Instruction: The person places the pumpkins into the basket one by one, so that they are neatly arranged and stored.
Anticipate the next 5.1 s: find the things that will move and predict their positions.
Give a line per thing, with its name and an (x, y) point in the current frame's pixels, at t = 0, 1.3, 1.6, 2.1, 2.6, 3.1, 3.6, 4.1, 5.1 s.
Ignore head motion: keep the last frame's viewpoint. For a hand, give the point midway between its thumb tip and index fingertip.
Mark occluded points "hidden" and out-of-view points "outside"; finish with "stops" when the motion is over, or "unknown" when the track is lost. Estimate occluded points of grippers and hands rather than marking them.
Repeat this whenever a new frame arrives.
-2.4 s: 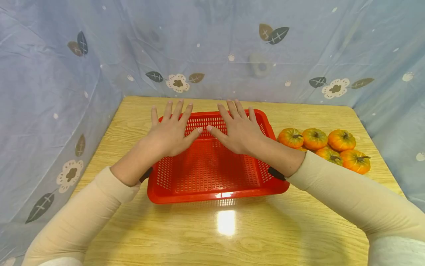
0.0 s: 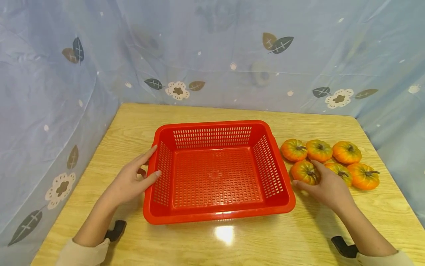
small orange pumpkin: (305, 173) (225, 116) (197, 131) (182, 148) (179, 151) (178, 154) (179, 154) stops
right hand: (305, 171) (224, 120) (197, 134) (183, 149) (180, 153) (181, 159) (182, 157) (203, 128) (297, 134)

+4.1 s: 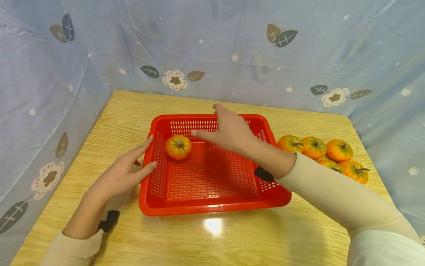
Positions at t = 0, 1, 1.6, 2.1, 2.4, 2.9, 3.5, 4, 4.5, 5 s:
small orange pumpkin: (290, 145) (290, 145) (290, 145) (290, 144) (290, 144) (293, 123) (262, 103) (222, 127) (210, 139) (208, 145)
right hand: (205, 120) (297, 131) (293, 141) (292, 143) (292, 142) (293, 121) (258, 104) (221, 128) (210, 141) (208, 147)

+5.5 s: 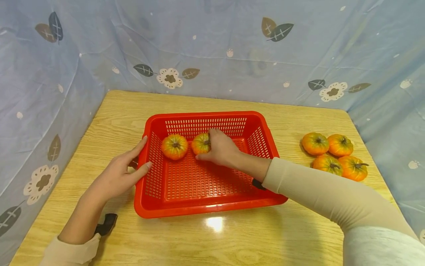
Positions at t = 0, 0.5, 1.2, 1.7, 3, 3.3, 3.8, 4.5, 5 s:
small orange pumpkin: (327, 166) (327, 166) (327, 166) (327, 166) (327, 166) (329, 171) (327, 169) (315, 140) (291, 125)
right hand: (203, 147) (202, 148) (213, 116) (276, 100) (330, 163) (331, 167) (330, 165) (316, 134) (290, 123)

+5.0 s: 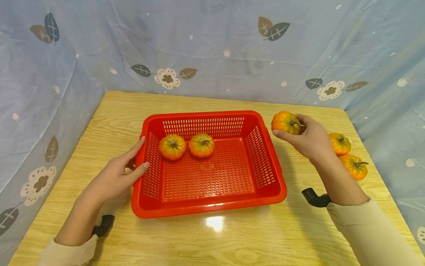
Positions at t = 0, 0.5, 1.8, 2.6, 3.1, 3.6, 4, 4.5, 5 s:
small orange pumpkin: (286, 124) (261, 123) (229, 136) (229, 142) (229, 142) stops
right hand: (287, 123) (261, 122) (228, 138) (230, 144) (230, 146) (239, 139) (264, 123) (304, 124) (316, 133)

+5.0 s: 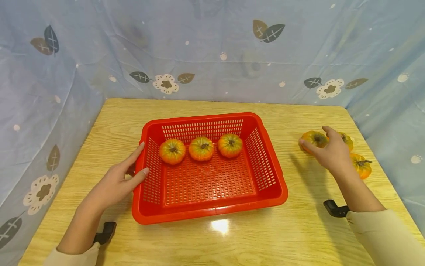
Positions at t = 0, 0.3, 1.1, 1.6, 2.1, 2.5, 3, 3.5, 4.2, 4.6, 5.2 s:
small orange pumpkin: (313, 141) (313, 141) (312, 141) (312, 140) (294, 116) (265, 107) (221, 113) (187, 150) (175, 180) stops
right hand: (316, 132) (316, 134) (319, 138) (318, 136) (298, 112) (268, 103) (221, 113) (185, 150) (173, 181) (171, 185) (168, 183)

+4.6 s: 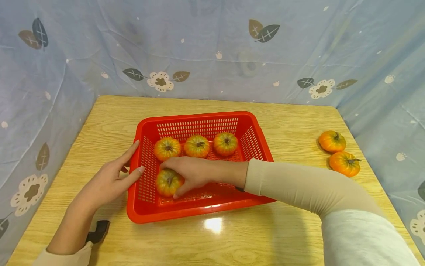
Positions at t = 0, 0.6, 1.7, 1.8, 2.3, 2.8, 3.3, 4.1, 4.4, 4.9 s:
small orange pumpkin: (345, 164) (345, 164) (345, 164) (345, 164) (345, 164) (345, 164) (345, 164) (334, 168) (330, 166) (323, 164)
right hand: (166, 184) (163, 182) (190, 118) (200, 112) (266, 94) (328, 120) (367, 167) (352, 167) (347, 163) (340, 160)

